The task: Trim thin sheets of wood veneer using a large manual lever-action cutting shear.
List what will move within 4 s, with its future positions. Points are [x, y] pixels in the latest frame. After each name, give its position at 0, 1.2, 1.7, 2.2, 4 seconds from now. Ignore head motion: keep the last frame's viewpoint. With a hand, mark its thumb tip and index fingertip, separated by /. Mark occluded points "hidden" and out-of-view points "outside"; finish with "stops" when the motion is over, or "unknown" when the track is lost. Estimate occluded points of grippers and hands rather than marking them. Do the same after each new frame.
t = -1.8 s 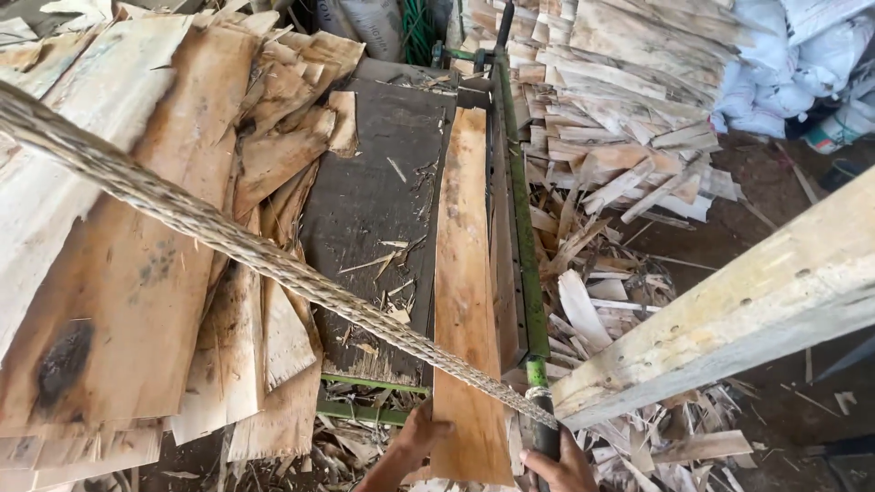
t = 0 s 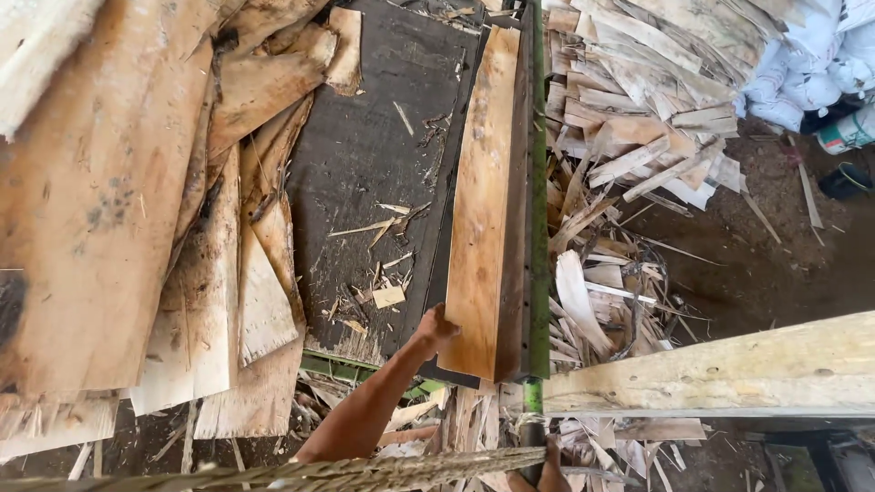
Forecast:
narrow orange-brown veneer strip: [484, 191] [474, 176] [440, 205] [452, 252] [485, 232]
green shear blade lever with black handle: hidden hidden [528, 253] [550, 254] [549, 238]
thin tapered veneer offcut: hidden hidden [464, 314] [477, 352] hidden
left hand: [459, 329]/[456, 314] [453, 301]/[447, 290] [404, 340]/[398, 326] [419, 416]/[411, 388] [470, 425]/[447, 389]

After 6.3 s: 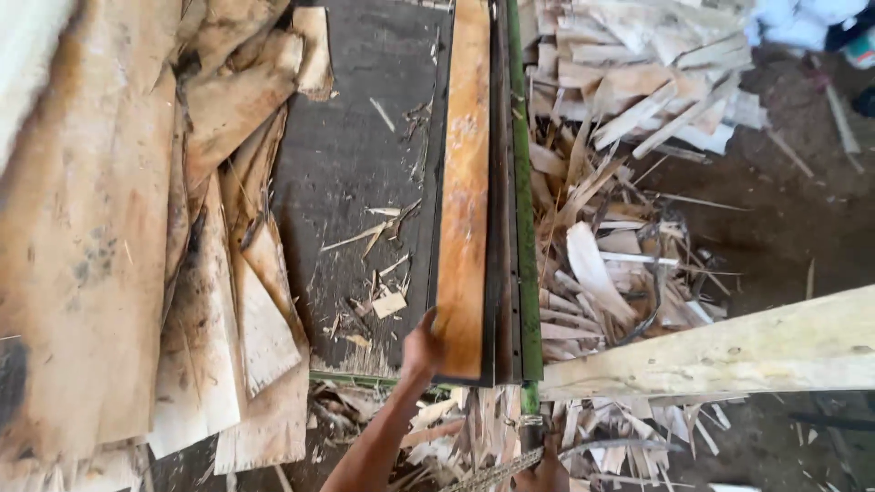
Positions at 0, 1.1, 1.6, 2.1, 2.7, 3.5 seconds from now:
narrow orange-brown veneer strip: [465, 184] [310, 230] [287, 247] [120, 257] [178, 235] [220, 238]
green shear blade lever with black handle: hidden hidden hidden [521, 212] [519, 229] [517, 238]
left hand: [431, 340]/[430, 309] [185, 363]/[173, 350] [283, 269]/[295, 269] [81, 289]/[52, 276] [126, 229]/[131, 217] [280, 253]/[259, 253]

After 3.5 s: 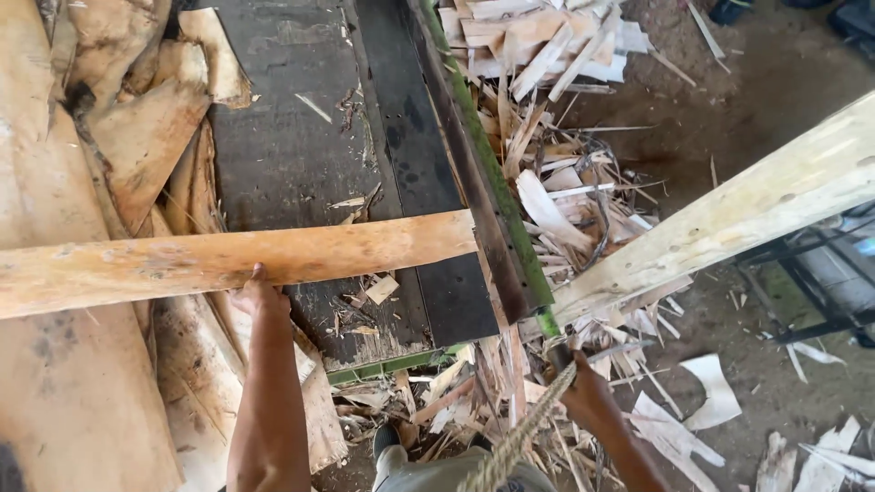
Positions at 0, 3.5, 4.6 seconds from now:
green shear blade lever with black handle: [495, 184] [187, 37] [187, 37]
left hand: [260, 264]/[236, 271] outside outside
right hand: [559, 382]/[567, 355] outside outside

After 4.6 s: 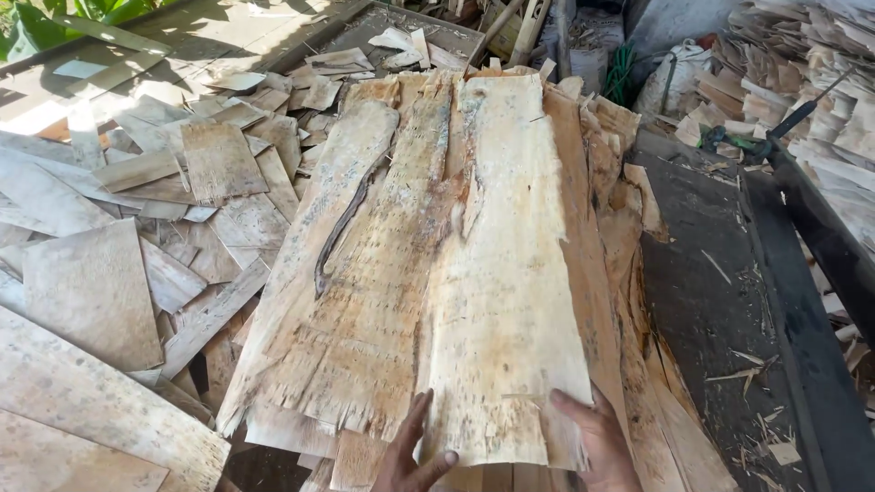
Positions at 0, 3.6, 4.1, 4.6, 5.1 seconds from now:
green shear blade lever with black handle: [834, 239] [834, 239] [834, 239] [834, 239] outside
wide pale veneer sheet with ragged notched edge: [506, 260] [822, 388] outside outside outside
left hand: [454, 448]/[424, 393] [873, 449]/[826, 434] outside unknown

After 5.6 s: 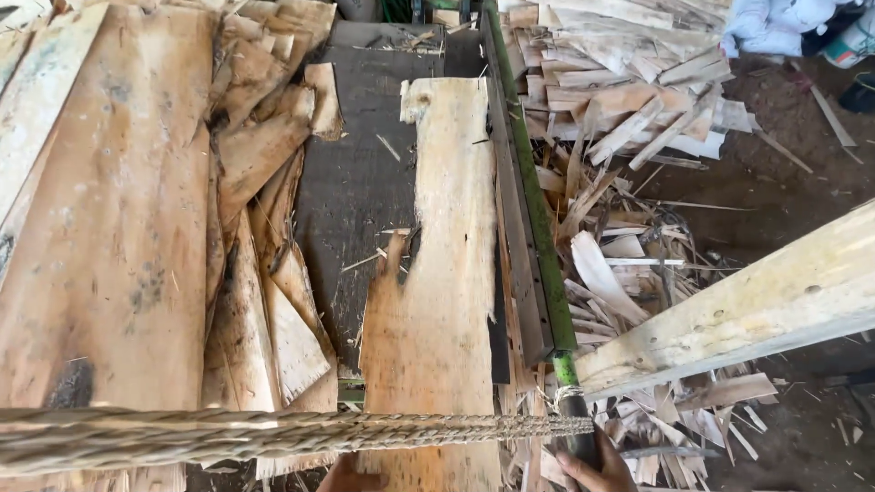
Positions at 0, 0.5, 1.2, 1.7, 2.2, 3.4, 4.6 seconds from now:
wide pale veneer sheet with ragged notched edge: [444, 280] [457, 267] [462, 264] [461, 253] [459, 254] [459, 210] [447, 227]
left hand: [390, 467]/[375, 432] [413, 451]/[414, 436] [406, 443]/[392, 410] [411, 438]/[403, 395] [409, 433]/[397, 383] [416, 347]/[395, 314] [396, 388]/[378, 350]
right hand: [564, 457]/[571, 429] [572, 453]/[585, 410] [565, 449]/[571, 412] [576, 444]/[586, 396] [585, 464]/[602, 414] [550, 460]/[573, 424] [561, 453]/[573, 419]

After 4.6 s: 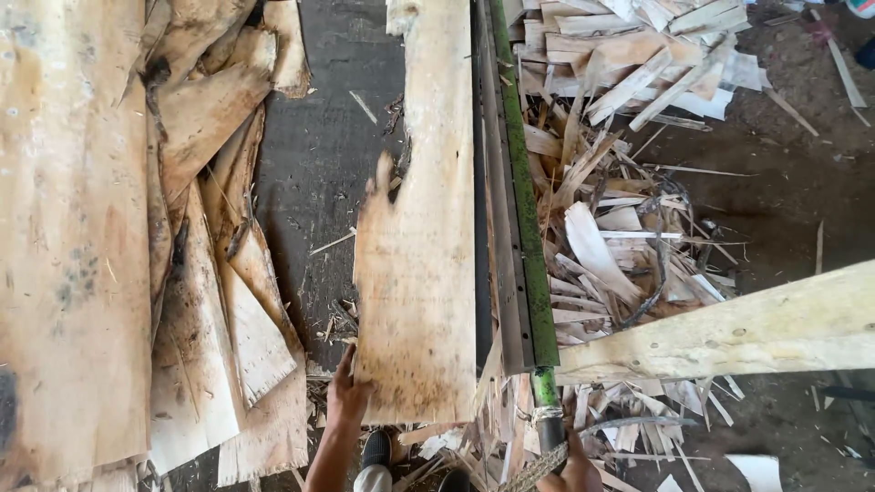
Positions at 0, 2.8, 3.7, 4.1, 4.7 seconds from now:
green shear blade lever with black handle: [524, 219] [537, 251] [537, 220] [539, 226] [537, 211]
wide pale veneer sheet with ragged notched edge: [429, 205] [435, 245] [417, 211] [435, 237] [436, 273]
left hand: [372, 388]/[352, 345] outside [425, 341]/[419, 329] [369, 366]/[366, 348] [394, 427]/[410, 420]

